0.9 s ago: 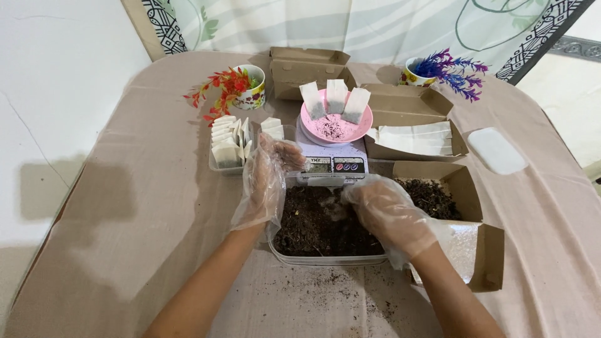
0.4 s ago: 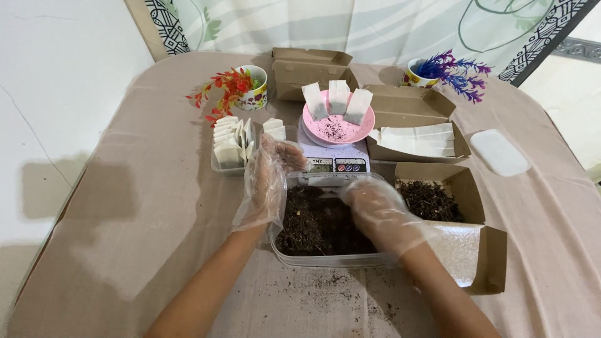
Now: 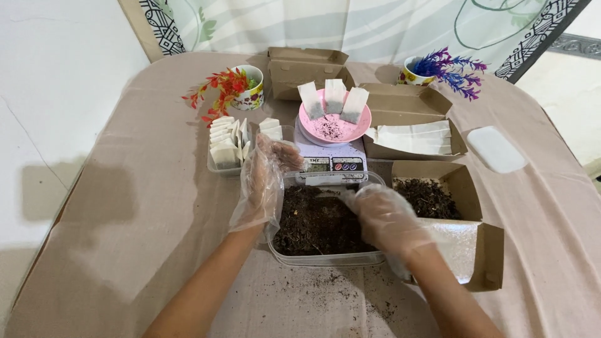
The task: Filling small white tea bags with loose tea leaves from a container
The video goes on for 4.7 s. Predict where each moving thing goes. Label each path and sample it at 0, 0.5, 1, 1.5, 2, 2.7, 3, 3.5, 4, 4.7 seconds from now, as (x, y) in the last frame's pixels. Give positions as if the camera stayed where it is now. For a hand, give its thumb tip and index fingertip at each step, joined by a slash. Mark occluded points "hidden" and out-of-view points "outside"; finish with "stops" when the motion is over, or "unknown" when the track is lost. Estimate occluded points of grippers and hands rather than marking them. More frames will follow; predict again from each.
left hand: (260, 135)/(295, 152) (257, 135)/(296, 151) (262, 133)/(296, 153) (256, 136)/(296, 153) (259, 132)/(300, 152) (262, 137)/(291, 143) (251, 140)/(287, 143) (256, 133)/(296, 152) (256, 136)/(291, 148) (257, 138)/(285, 148)
right hand: (364, 207)/(356, 211) (376, 205)/(366, 206) (381, 201)/(375, 204) (351, 190)/(353, 196) (303, 186)/(305, 193) (303, 199)/(306, 204) (297, 234)/(293, 219) (297, 217)/(292, 208) (307, 215)/(300, 216) (286, 246)/(289, 242)

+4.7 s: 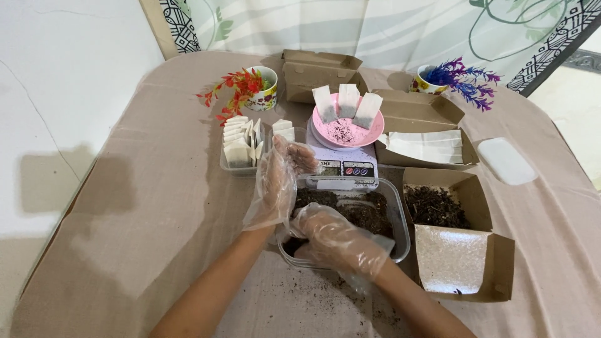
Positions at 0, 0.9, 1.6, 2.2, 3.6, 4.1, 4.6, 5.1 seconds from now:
left hand: (271, 138)/(298, 149) (275, 140)/(310, 154) (269, 133)/(309, 154) (272, 135)/(309, 155) (274, 138)/(310, 155) (276, 139)/(309, 153) (307, 149)/(320, 162) (343, 212)/(356, 224)
right hand: (297, 246)/(299, 242) (406, 196)/(398, 191) (346, 231)/(320, 225) (300, 242)/(290, 232) (413, 183)/(404, 181) (456, 188)/(455, 194) (365, 210)/(344, 199) (409, 170)/(365, 140)

